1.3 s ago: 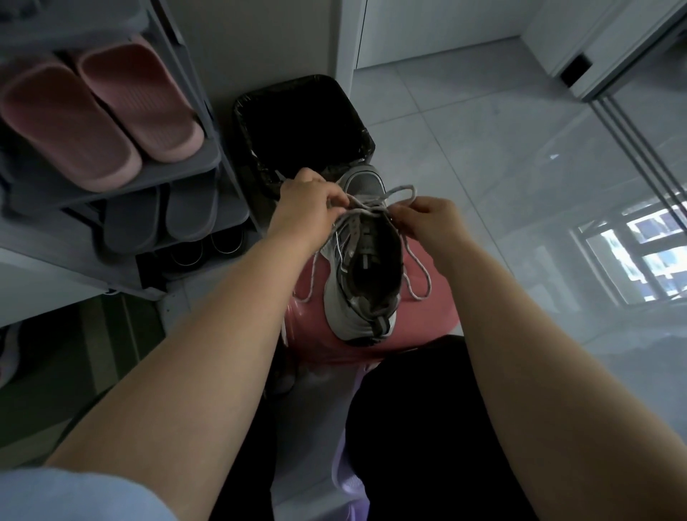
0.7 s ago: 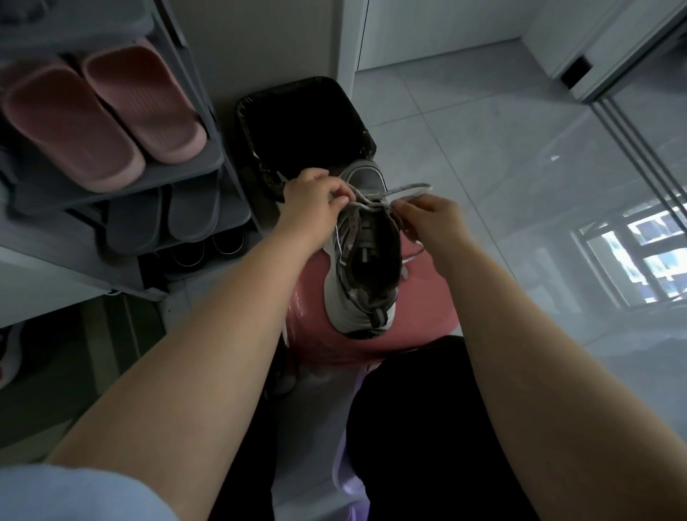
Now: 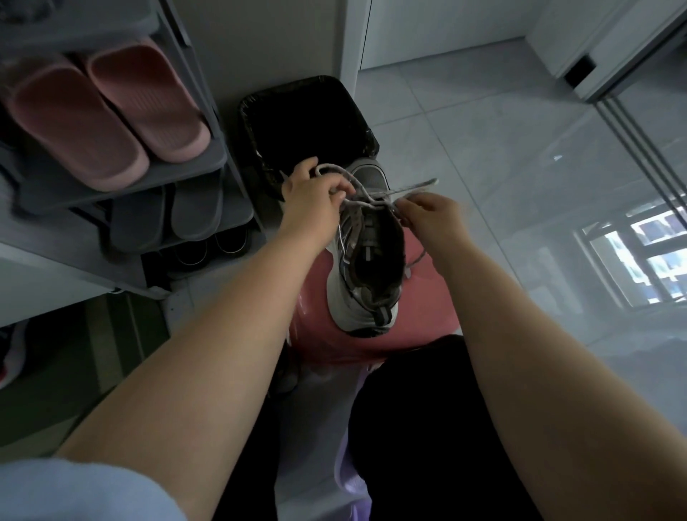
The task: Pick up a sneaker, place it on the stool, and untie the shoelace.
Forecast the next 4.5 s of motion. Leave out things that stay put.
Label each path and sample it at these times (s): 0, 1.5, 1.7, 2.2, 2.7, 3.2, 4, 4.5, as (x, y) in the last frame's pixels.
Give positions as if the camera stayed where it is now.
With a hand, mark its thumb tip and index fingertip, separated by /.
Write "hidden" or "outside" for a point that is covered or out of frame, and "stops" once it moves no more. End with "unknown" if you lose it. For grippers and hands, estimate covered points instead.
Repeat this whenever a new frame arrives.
left hand: (338, 191)/(347, 189) (352, 191)/(357, 183) (342, 190)/(344, 195) (348, 184)/(353, 185) (332, 178)/(334, 190) (285, 170)/(300, 175) (335, 193)/(338, 202) (356, 193)/(351, 201)
right hand: (397, 203)/(395, 209) (399, 196)/(389, 197) (415, 195)/(408, 194) (393, 206)/(385, 210) (438, 201)/(431, 189) (418, 189)/(415, 198) (434, 192)/(415, 199) (408, 201)/(403, 207)

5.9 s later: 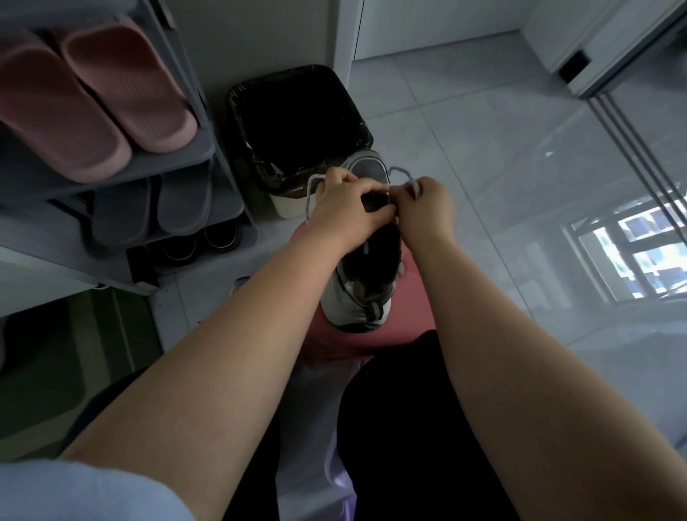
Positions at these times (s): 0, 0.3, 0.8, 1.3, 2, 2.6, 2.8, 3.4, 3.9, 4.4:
light gray shoelace: (386, 187) (388, 187) (389, 190) (374, 193) (372, 188) (376, 179) (386, 172) (385, 149) (395, 146) (361, 172)
left hand: (394, 203)/(388, 184) (392, 205)/(388, 182) (377, 179)/(364, 165) (354, 181)/(362, 182) (354, 166)/(357, 165) (357, 186)/(352, 184) (357, 190)/(354, 186) (383, 143)/(376, 150) (363, 196)/(369, 191) (354, 127)/(350, 138)
right hand: (394, 189)/(401, 201) (400, 189)/(405, 201) (403, 240)/(405, 243) (394, 182)/(382, 175) (388, 175)/(383, 175) (400, 151)/(396, 158) (446, 122)/(433, 128) (347, 188)/(347, 188) (367, 163)/(364, 180) (354, 205)/(366, 197)

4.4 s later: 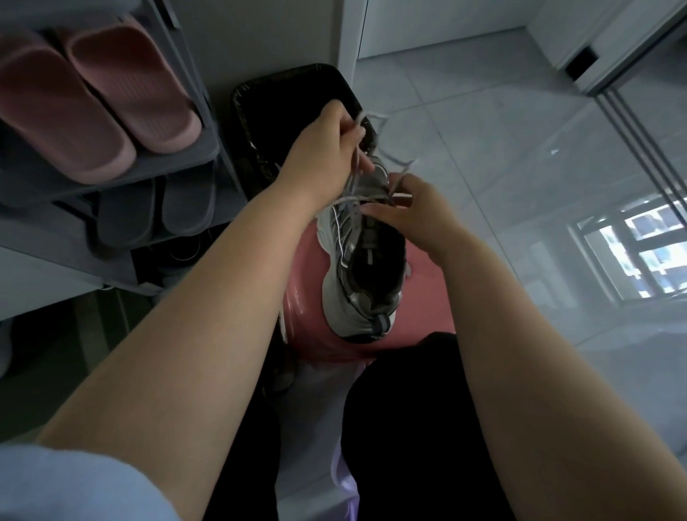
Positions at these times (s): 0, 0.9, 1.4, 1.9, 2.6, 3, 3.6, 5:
gray and white sneaker: (364, 256) (359, 258) (358, 260) (354, 261) (353, 254) (352, 251) (350, 253) (339, 260)
light gray shoelace: (367, 172) (367, 184) (358, 198) (343, 206) (351, 196) (340, 194) (349, 189) (351, 204)
left hand: (360, 126)/(357, 137) (355, 184)/(352, 190) (348, 145)/(345, 155) (328, 195)/(316, 191) (324, 166)/(324, 175) (232, 174)/(240, 161) (340, 192)/(334, 191) (316, 171)/(314, 180)
right hand: (360, 205)/(372, 198) (398, 156)/(397, 177) (381, 200)/(384, 213) (384, 182)/(392, 190) (377, 191)/(369, 196) (418, 175)/(403, 190) (385, 189)/(380, 188) (416, 181)/(405, 195)

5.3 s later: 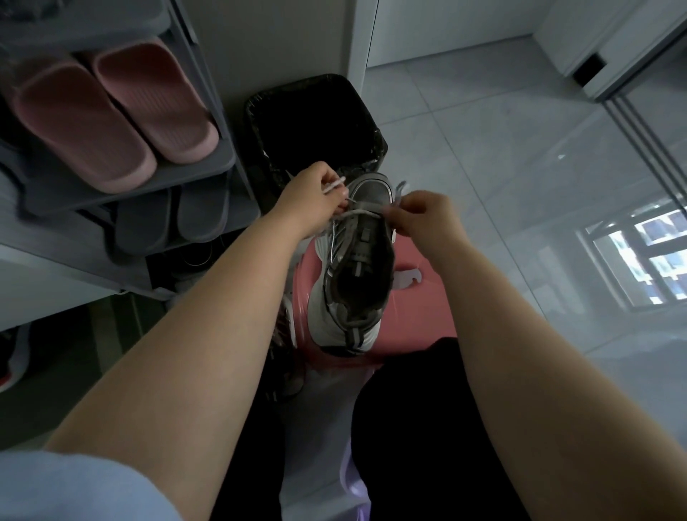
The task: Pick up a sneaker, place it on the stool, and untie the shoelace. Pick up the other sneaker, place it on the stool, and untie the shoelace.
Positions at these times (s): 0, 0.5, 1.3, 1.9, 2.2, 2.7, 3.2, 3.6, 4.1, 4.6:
light gray shoelace: (363, 208) (372, 200) (390, 185) (364, 115) (267, 89) (298, 25) hidden hidden hidden hidden
gray and white sneaker: (288, 352) (288, 352) (288, 352) (288, 352) (288, 352) (288, 352) (288, 352) (236, 345) (248, 337) (147, 378)
light gray shoelace: (262, 326) (262, 326) (262, 326) (262, 326) (262, 326) (262, 326) (262, 326) (262, 326) (262, 326) (244, 270)
left hand: (345, 189)/(341, 188) (366, 200)/(365, 185) (388, 180)/(380, 173) (377, 31)/(386, 29) outside (147, 167)/(150, 136) (173, 206)/(182, 189) (191, 247)/(197, 233) (203, 287)/(209, 267) (214, 328)/(212, 274)
right hand: (384, 209)/(394, 217) (396, 183)/(405, 190) (398, 181)/(407, 190) (353, 98)/(356, 101) (277, 48)/(273, 32) outside (314, 119)/(309, 88) (244, 354)/(252, 328) (272, 329)/(276, 311) (249, 308)/(244, 292)

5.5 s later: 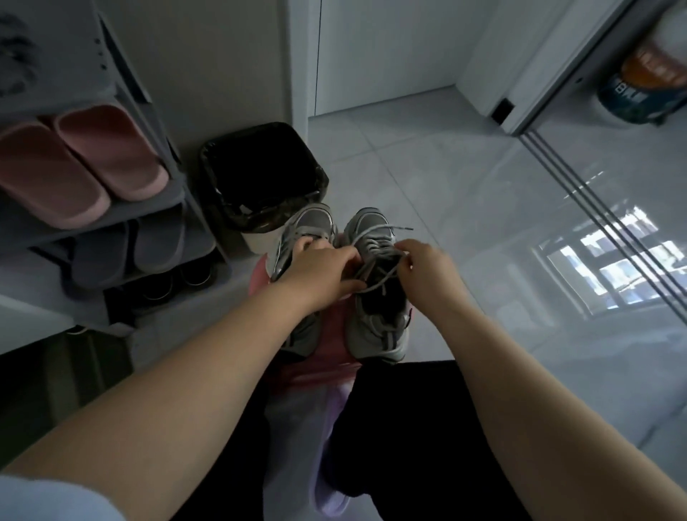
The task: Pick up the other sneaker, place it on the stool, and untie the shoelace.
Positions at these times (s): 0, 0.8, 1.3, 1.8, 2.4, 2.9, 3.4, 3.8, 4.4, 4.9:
gray and white sneaker: (376, 288) (376, 290) (360, 300) (359, 298) (362, 295) (370, 294) (365, 294) stops
light gray shoelace: (378, 256) (376, 257) (366, 265) (371, 265) (378, 255) (376, 259) (370, 258) (368, 255) (373, 254) (361, 249)
left hand: (368, 279)/(359, 256) (364, 250)/(369, 252) (357, 247)/(356, 249) (356, 251)/(362, 246) (358, 240)/(360, 247) (365, 260)/(361, 250) (351, 230)/(351, 232) (348, 235)/(346, 233) (352, 248)/(344, 253) (325, 208)/(330, 216)
right hand: (405, 259)/(392, 248) (388, 260)/(391, 260) (376, 251)/(380, 261) (385, 249)/(390, 257) (412, 248)/(405, 251) (385, 264)/(393, 279) (390, 249)/(393, 263) (399, 237)/(390, 255) (414, 236)/(410, 247) (448, 228)/(445, 236)

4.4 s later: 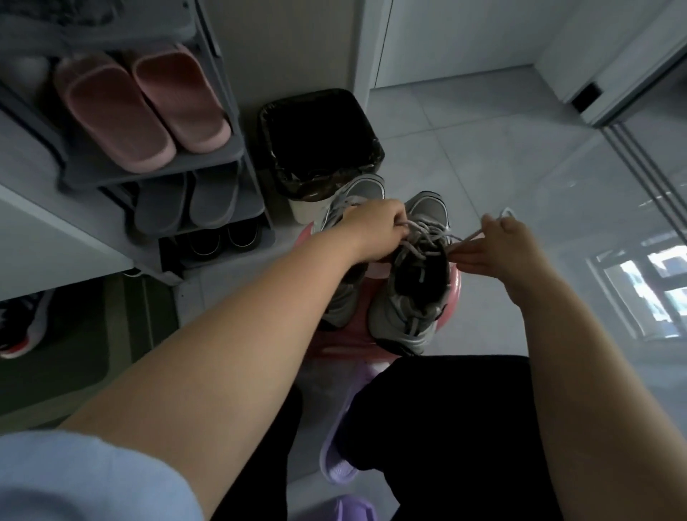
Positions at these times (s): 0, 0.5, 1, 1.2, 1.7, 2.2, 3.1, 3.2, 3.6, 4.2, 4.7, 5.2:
left hand: (409, 223)/(399, 228) (387, 177)/(391, 186) (420, 235)/(409, 224) (389, 202)/(379, 197) (391, 208)/(422, 190) (396, 237)/(399, 220) (430, 205)/(413, 220) (427, 205)/(421, 211) (416, 230)/(415, 231) (417, 212)/(413, 205) (399, 214)/(393, 213) (392, 208)/(389, 199)
right hand: (478, 219)/(472, 230) (520, 214)/(516, 222) (443, 262)/(454, 255) (446, 265)/(462, 260) (432, 266)/(448, 252) (444, 264)/(441, 241) (436, 222)/(451, 257) (444, 229)/(465, 262) (456, 243)/(448, 250) (451, 227)/(448, 237) (464, 221)/(457, 238) (482, 236)/(469, 241)

